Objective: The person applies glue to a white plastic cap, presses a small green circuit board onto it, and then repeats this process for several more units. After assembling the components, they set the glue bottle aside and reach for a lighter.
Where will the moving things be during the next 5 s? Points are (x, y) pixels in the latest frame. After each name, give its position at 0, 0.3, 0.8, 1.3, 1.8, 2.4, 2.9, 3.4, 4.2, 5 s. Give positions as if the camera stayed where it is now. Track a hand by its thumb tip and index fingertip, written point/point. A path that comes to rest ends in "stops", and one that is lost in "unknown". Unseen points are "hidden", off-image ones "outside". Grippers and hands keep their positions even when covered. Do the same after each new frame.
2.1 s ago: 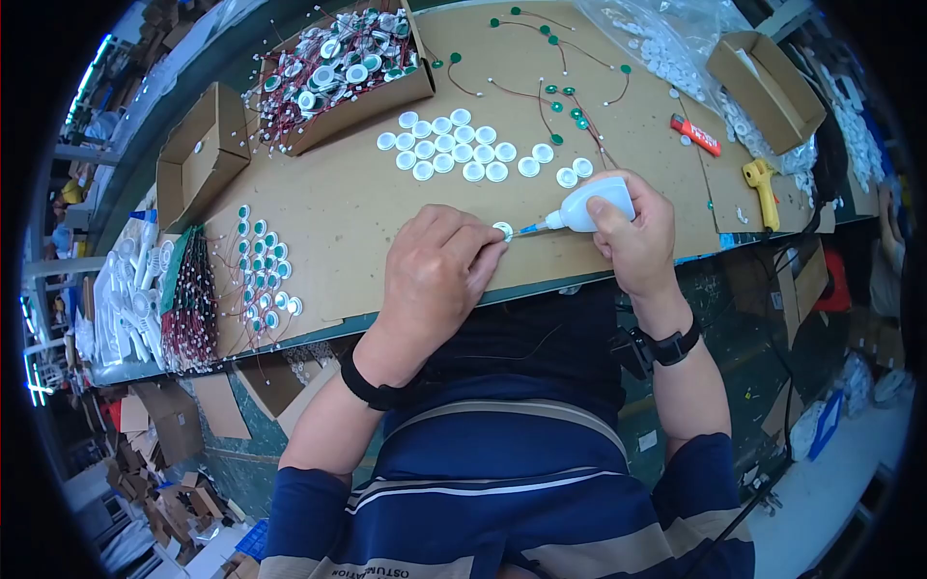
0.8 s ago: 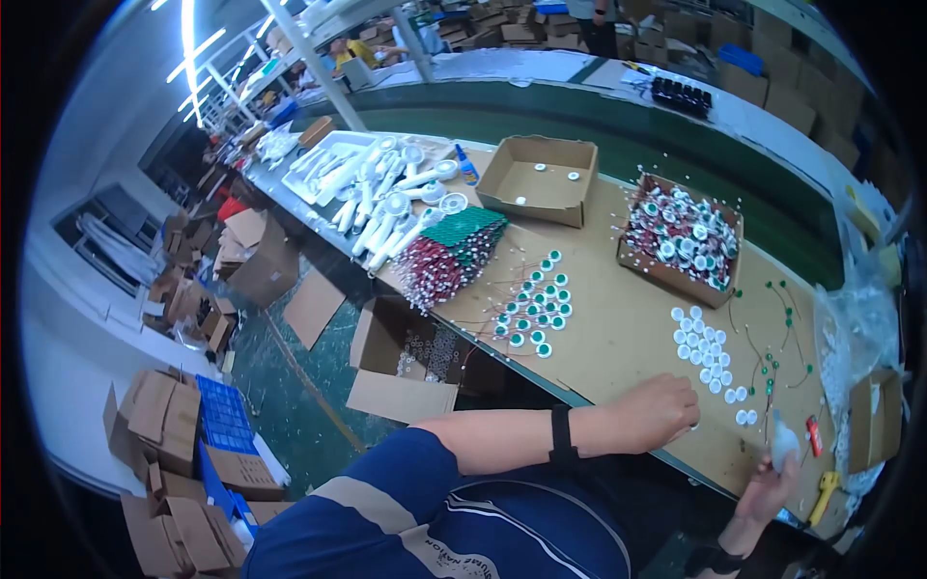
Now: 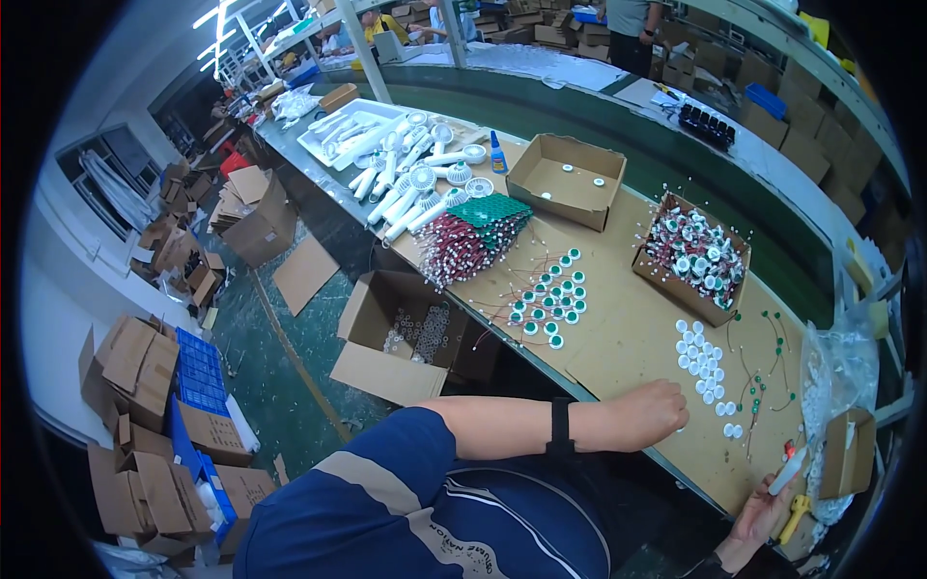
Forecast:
white glue bottle with blue nozzle: (788, 472) (781, 470) (769, 455) stops
white cap with wired green board fitted: (681, 427) (670, 412) (663, 394) (662, 392) (648, 362) (601, 281) (598, 282) (597, 280) (610, 285) (610, 285)
white round plastic cap: (729, 430) (729, 430) (729, 430) (729, 430) (729, 430) (729, 430) (729, 430) (729, 430) (729, 430) (703, 430)
left hand: (669, 429)/(666, 426) (655, 412)/(654, 412) (649, 397)/(649, 395) (645, 398)/(651, 394) (629, 366)/(632, 367) (585, 284)/(588, 285) (584, 279)/(588, 279) (581, 275)/(589, 277) (659, 396)/(665, 393) (675, 458)/(704, 440)
right hand: (787, 489)/(788, 470) (779, 468)/(784, 460) (759, 455)/(772, 453) (759, 449)/(770, 448) (755, 481)/(786, 472) (749, 481)/(777, 474) (749, 480)/(774, 472) (753, 481)/(774, 474) (721, 448)/(731, 438) (740, 443)/(742, 446)

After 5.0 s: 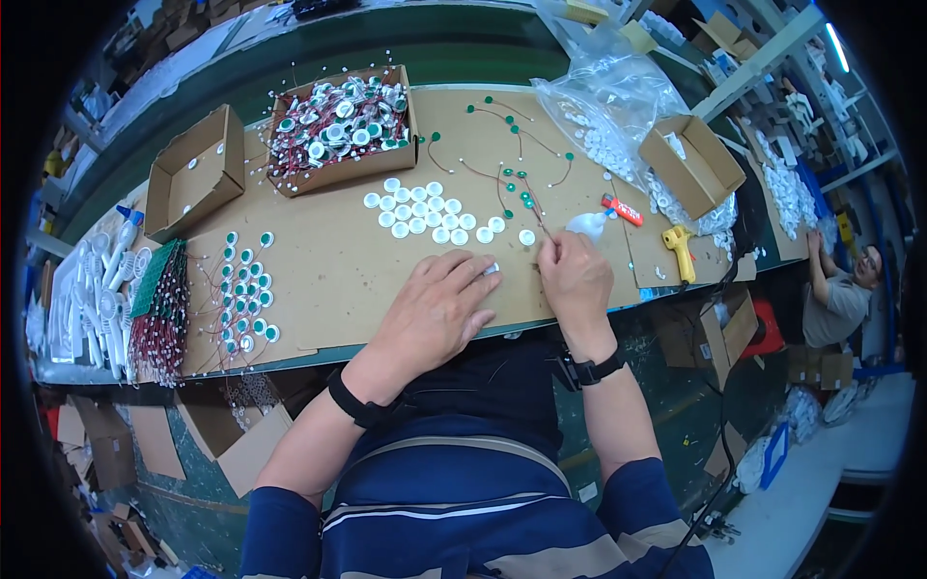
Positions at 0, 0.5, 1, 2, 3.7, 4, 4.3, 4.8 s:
green round circuit board with red wire: (524, 195) (510, 214) (507, 212) (499, 237) (477, 253) (475, 252) (449, 231) (451, 240)
green round circuit board with red wire: (529, 204) (518, 214) (510, 213) (500, 240) (483, 263) (481, 263) (492, 269) (493, 276)
right hand: (549, 242)/(556, 242) (561, 239)/(555, 245) (559, 242)/(555, 247) (555, 272)/(549, 271) (533, 316)/(537, 314) (536, 312)/(540, 313) (548, 315)/(553, 318) (556, 317)/(559, 320)

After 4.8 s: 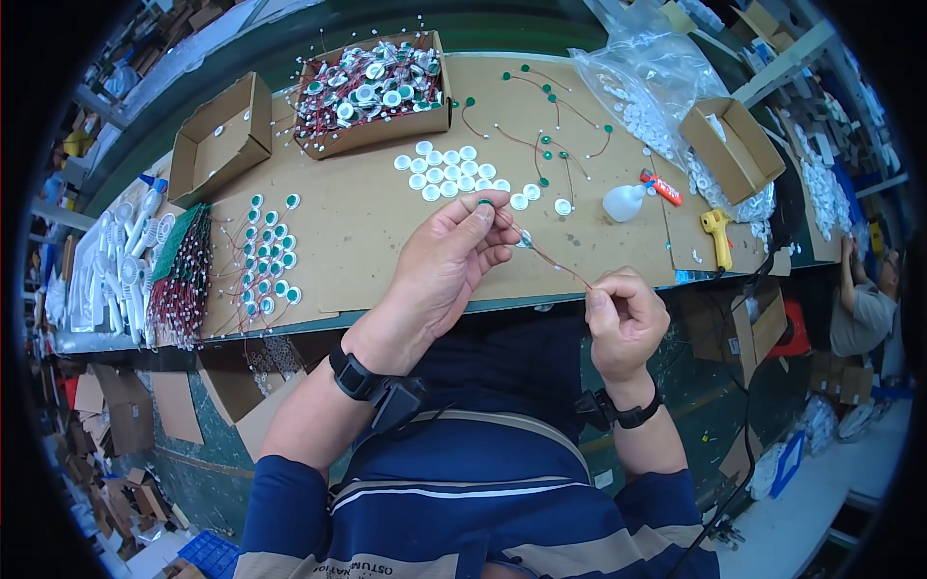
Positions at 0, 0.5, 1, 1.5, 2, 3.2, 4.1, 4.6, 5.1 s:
green round circuit board with red wire: (484, 204) (483, 218) (485, 223) (483, 222) (487, 229) (502, 238) (527, 225) (486, 234) (477, 229)
left hand: (487, 205)/(508, 197) (498, 222)/(507, 210) (502, 227)/(510, 210) (501, 226)/(510, 208) (518, 243)/(513, 210) (526, 251)/(522, 222) (529, 257)/(528, 235) (523, 251)/(528, 246) (508, 240)/(513, 240)
right hand: (590, 290)/(592, 294) (594, 282)/(595, 286) (600, 277)/(601, 281) (587, 275)/(592, 279) (580, 277)/(581, 280) (554, 260)/(555, 248) (558, 266)/(559, 261) (562, 273)/(563, 264) (606, 293)/(609, 282)

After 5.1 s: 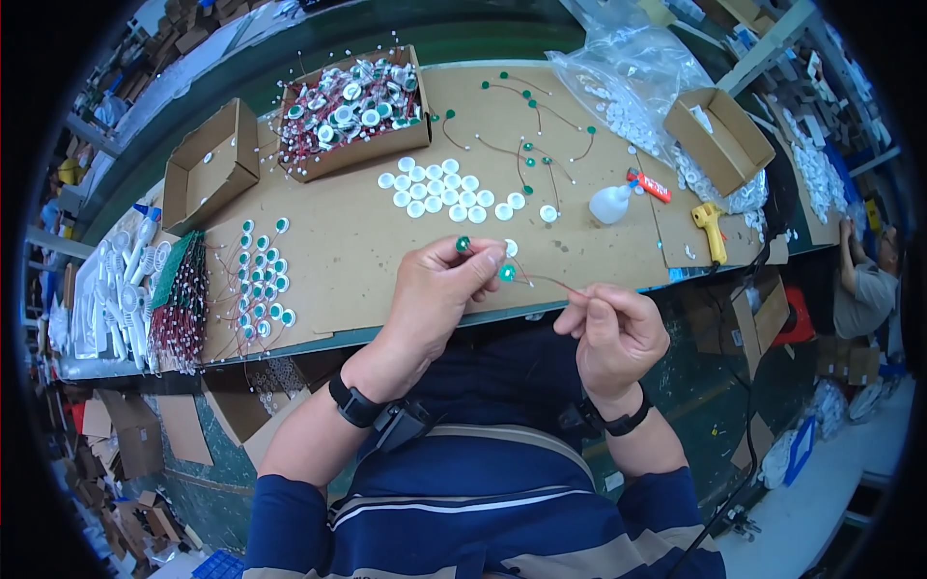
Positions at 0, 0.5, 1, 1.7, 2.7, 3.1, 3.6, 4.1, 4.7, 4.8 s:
white round plastic cap: (508, 248) (508, 248) (508, 248) (508, 248) (495, 274) stops
green round circuit board with red wire: (462, 243) (428, 240) (474, 252) (546, 294) (529, 297) (528, 293) (507, 302) (500, 308) (492, 274) (491, 275)
green round circuit board with red wire: (507, 272) (566, 216) stops
left hand: (493, 252)/(499, 251) (459, 243)/(470, 248) (492, 254)/(505, 265) (497, 270)/(497, 248) (487, 285)/(493, 271) (484, 285)/(494, 272) (496, 314)/(498, 292) (489, 308)/(485, 307) (484, 288)/(478, 270) (484, 288)/(476, 271)
right hand: (593, 300)/(596, 289) (617, 239)/(620, 229) (530, 285)/(528, 260) (548, 300)/(546, 289) (539, 304)/(528, 292) (535, 300)/(526, 288) (516, 307)/(513, 292) (504, 312)/(502, 294) (505, 280)/(499, 265) (505, 280)/(499, 264)

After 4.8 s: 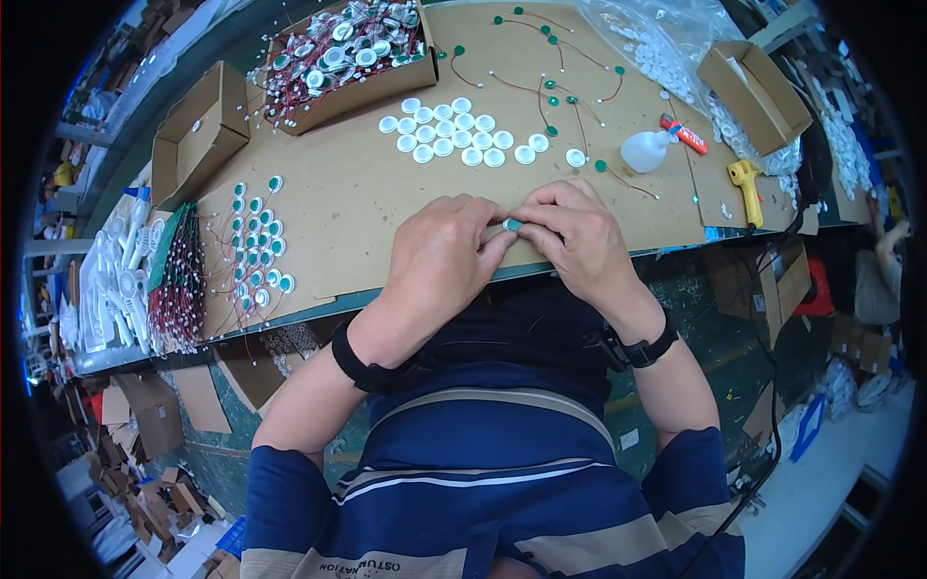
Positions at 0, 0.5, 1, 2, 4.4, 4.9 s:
white glue bottle with blue nozzle: (645, 151) (645, 151) (645, 151) (645, 151) (588, 207) (588, 207)
right hand: (528, 232)/(521, 213) (531, 233)/(519, 215) (535, 231)/(519, 215) (652, 172)/(685, 143) (586, 206)/(583, 191) (585, 205)/(583, 189)

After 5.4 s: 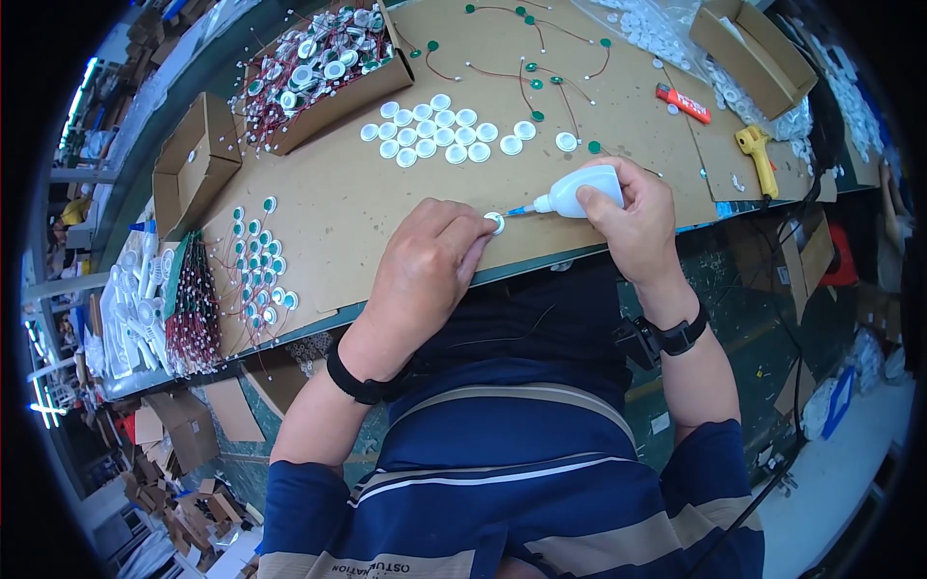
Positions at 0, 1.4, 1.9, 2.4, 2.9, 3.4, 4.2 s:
white glue bottle with blue nozzle: (581, 193) (584, 196) (583, 196) (596, 197) (669, 151) (683, 149) (692, 124)
right hand: (579, 189)/(576, 173) (585, 197)/(581, 180) (584, 196)/(578, 180) (599, 194)/(593, 177) (687, 152)/(664, 128) (699, 154)/(678, 129) (690, 134)/(697, 109)

